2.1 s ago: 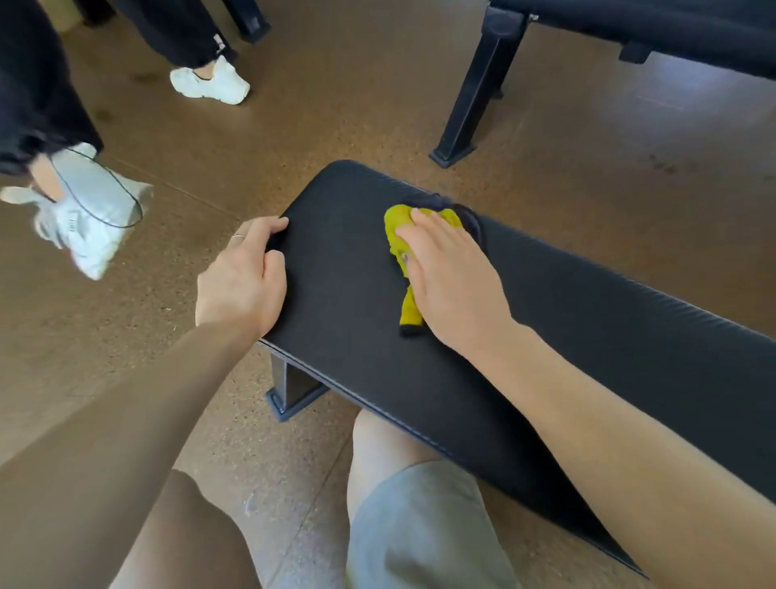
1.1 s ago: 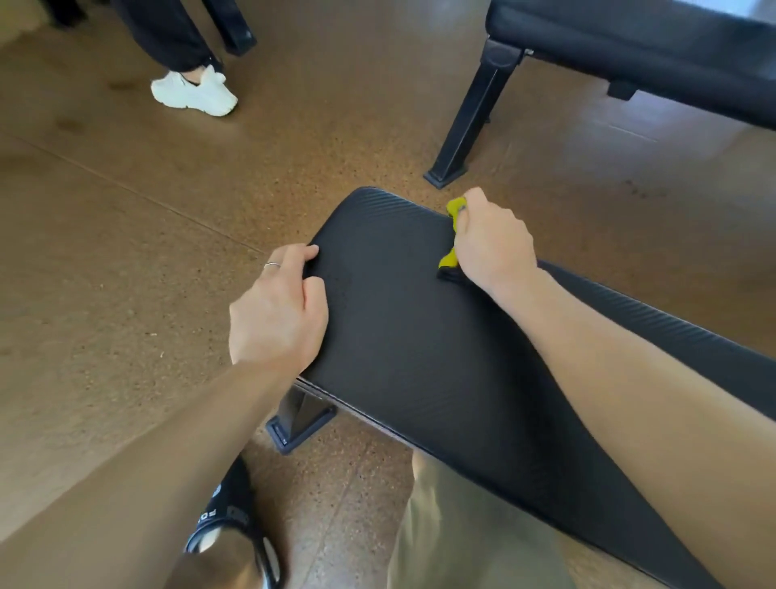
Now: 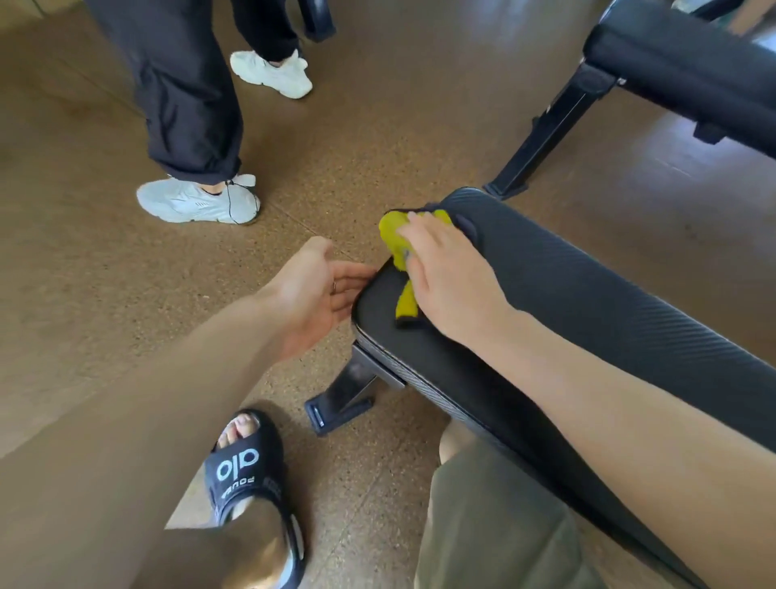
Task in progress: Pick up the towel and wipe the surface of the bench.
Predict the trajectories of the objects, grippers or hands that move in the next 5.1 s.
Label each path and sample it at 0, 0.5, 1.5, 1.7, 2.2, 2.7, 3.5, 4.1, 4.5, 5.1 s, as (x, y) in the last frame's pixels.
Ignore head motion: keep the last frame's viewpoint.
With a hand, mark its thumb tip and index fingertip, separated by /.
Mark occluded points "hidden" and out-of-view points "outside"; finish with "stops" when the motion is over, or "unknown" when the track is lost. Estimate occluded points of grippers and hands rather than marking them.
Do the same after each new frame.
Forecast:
yellow towel with black trim: (406, 249) (343, 294) (375, 349) (374, 325) (494, 204) (486, 211) (431, 216) (370, 295) (387, 242) (571, 259)
left hand: (333, 247)/(378, 278) (314, 242)/(358, 281) (313, 248)/(356, 266) (316, 259)/(364, 270) (365, 243)/(390, 250) (362, 250)/(387, 253) (339, 246)/(366, 253) (305, 224)/(345, 246) (310, 224)/(351, 243) (373, 235)/(387, 264)
right hand: (418, 262)/(410, 251) (348, 330)/(333, 325) (390, 379)/(367, 358) (357, 338)/(349, 322) (497, 186)/(511, 191) (501, 189)/(508, 192) (423, 240)/(421, 227) (364, 315)/(353, 296) (388, 217)/(399, 216) (578, 251)/(584, 248)

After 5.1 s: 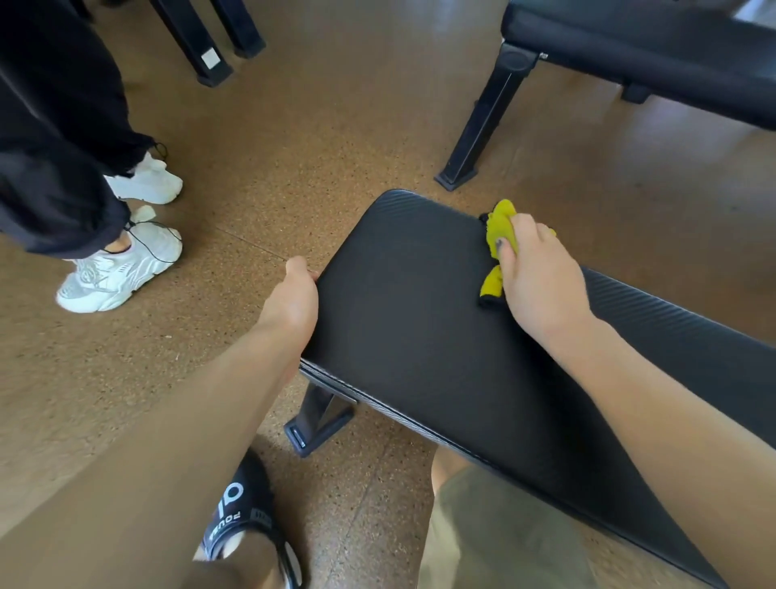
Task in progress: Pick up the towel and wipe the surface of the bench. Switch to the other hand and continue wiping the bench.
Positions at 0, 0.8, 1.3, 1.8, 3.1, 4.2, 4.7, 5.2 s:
yellow towel with black trim: (502, 245) (342, 328) (475, 233) (438, 15) outside outside outside outside
left hand: (294, 257)/(325, 280) (270, 257)/(329, 291) (298, 247)/(337, 291) outside/(333, 23) outside outside outside outside
right hand: (505, 237)/(514, 232) (348, 346)/(336, 321) (486, 218)/(493, 219) outside outside outside outside outside

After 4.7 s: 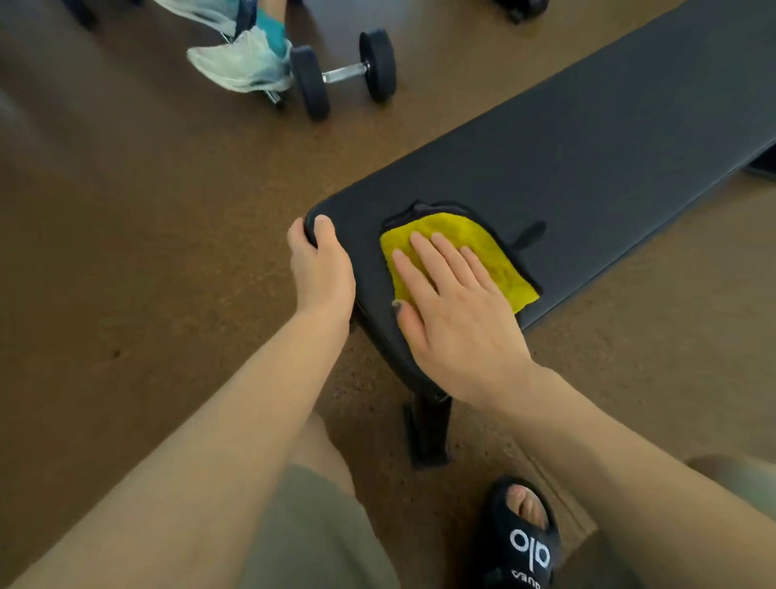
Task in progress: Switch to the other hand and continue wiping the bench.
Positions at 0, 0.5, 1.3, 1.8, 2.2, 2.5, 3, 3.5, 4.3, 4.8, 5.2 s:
yellow towel with black trim: (456, 261) (437, 195) (426, 300) (448, 305) (497, 272) (511, 272) (527, 286) (539, 288) (454, 329) (385, 270) (374, 205)
left hand: (316, 221)/(301, 217) (314, 232)/(305, 217) (312, 233)/(307, 217) (310, 233)/(306, 217) (309, 232)/(306, 217) (310, 234)/(306, 217) (308, 234)/(304, 216) (307, 235)/(302, 218) (307, 235)/(303, 219) (309, 230)/(309, 217) (280, 246)/(307, 231)
right hand: (400, 299)/(404, 254) (382, 207)/(382, 169) (376, 341)/(366, 285) (395, 335)/(390, 282) (451, 275)/(459, 232) (485, 258)/(484, 222) (522, 272)/(526, 240) (560, 272)/(591, 248) (419, 339)/(432, 298) (352, 299)/(349, 254) (339, 201)/(334, 186)

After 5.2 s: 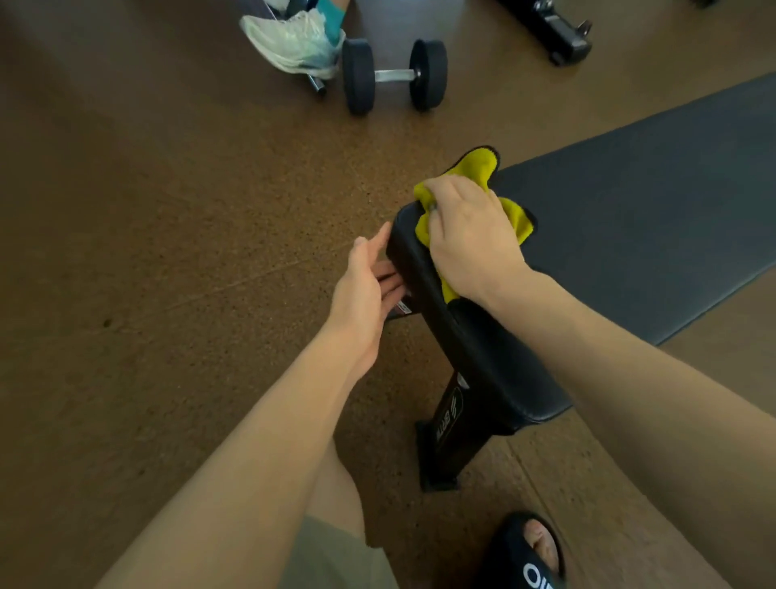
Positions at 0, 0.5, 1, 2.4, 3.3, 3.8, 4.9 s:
yellow towel with black trim: (470, 216) (452, 293) (427, 256) (537, 311) (644, 254) (659, 240) (619, 247)
left hand: (365, 241)/(386, 229) (339, 253)/(385, 265) (339, 254)/(387, 264) (430, 226)/(389, 229) (665, 276)/(645, 235) (675, 260)/(646, 222) (639, 269)/(603, 234)
right hand: (438, 206)/(428, 188) (442, 345)/(414, 305) (410, 312)/(397, 300) (514, 296)/(519, 259) (759, 222)/(756, 210) (733, 203)/(722, 193) (738, 203)/(726, 193)

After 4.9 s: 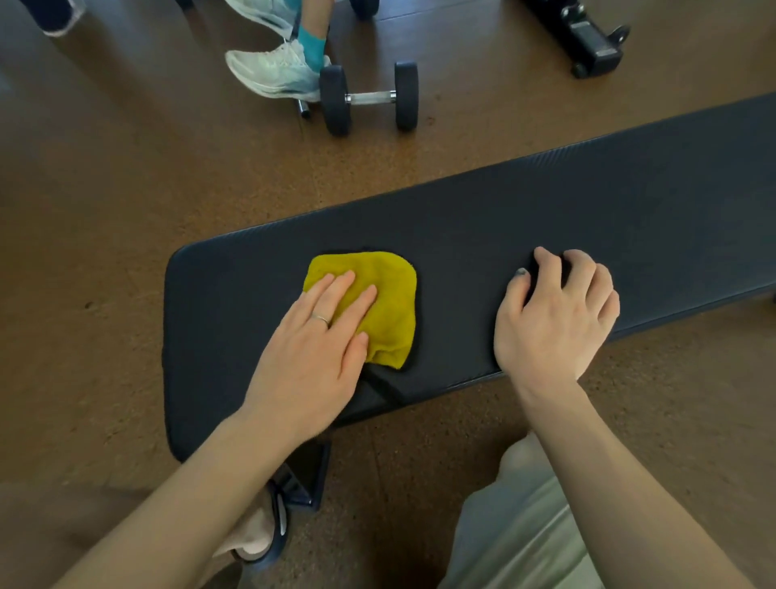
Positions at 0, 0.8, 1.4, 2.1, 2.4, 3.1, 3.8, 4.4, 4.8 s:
yellow towel with black trim: (364, 306) (463, 251) (484, 270) (508, 203) (507, 179) (530, 189) (565, 261) (510, 301) (431, 343)
left hand: (363, 333)/(366, 290) (467, 272)/(470, 233) (489, 291)/(500, 251) (518, 218)/(512, 186) (511, 183)/(498, 157) (540, 203)/(528, 175) (593, 270)/(553, 242) (541, 308)/(488, 299) (451, 346)/(400, 346)
right hand: (535, 271)/(548, 255) (547, 277)/(552, 254) (549, 281)/(545, 257) (571, 190)/(561, 170) (599, 170)/(583, 146) (600, 170)/(585, 148) (598, 176)/(572, 154) (593, 196)/(560, 175) (595, 196)/(561, 175)

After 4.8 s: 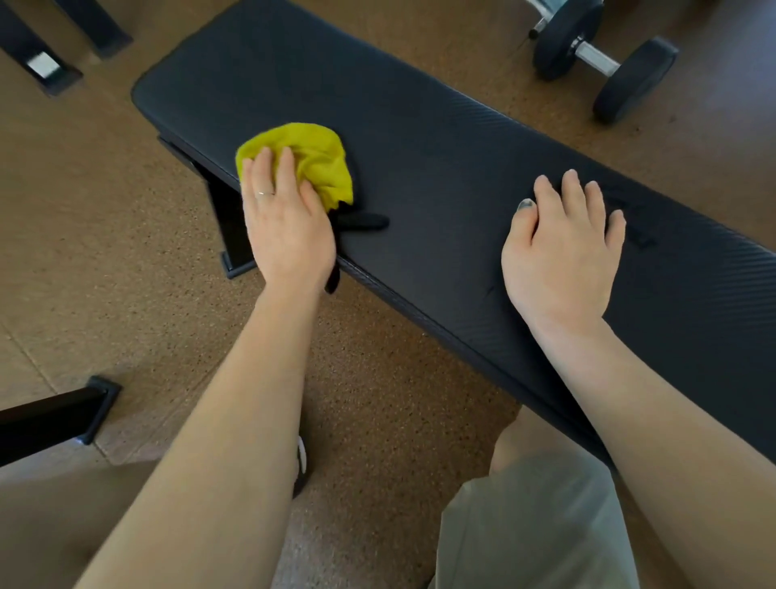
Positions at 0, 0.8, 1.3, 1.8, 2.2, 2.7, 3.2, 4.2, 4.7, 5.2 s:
yellow towel with black trim: (297, 174) (343, 224) (518, 214) (572, 200) (562, 257) (562, 270) (630, 276) (773, 297) outside outside
left hand: (298, 182)/(280, 156) (359, 257)/(316, 226) (546, 233)/(537, 178) (591, 221)/(594, 175) (582, 307)/(589, 248) (572, 322)/(593, 261) (640, 327)/(679, 269) outside outside outside
right hand: (538, 204)/(552, 175) (548, 205)/(547, 178) (649, 244)/(652, 204) (654, 234)/(655, 201) (692, 234)/(697, 218) (721, 243)/(733, 233) (773, 311)/outside outside outside outside

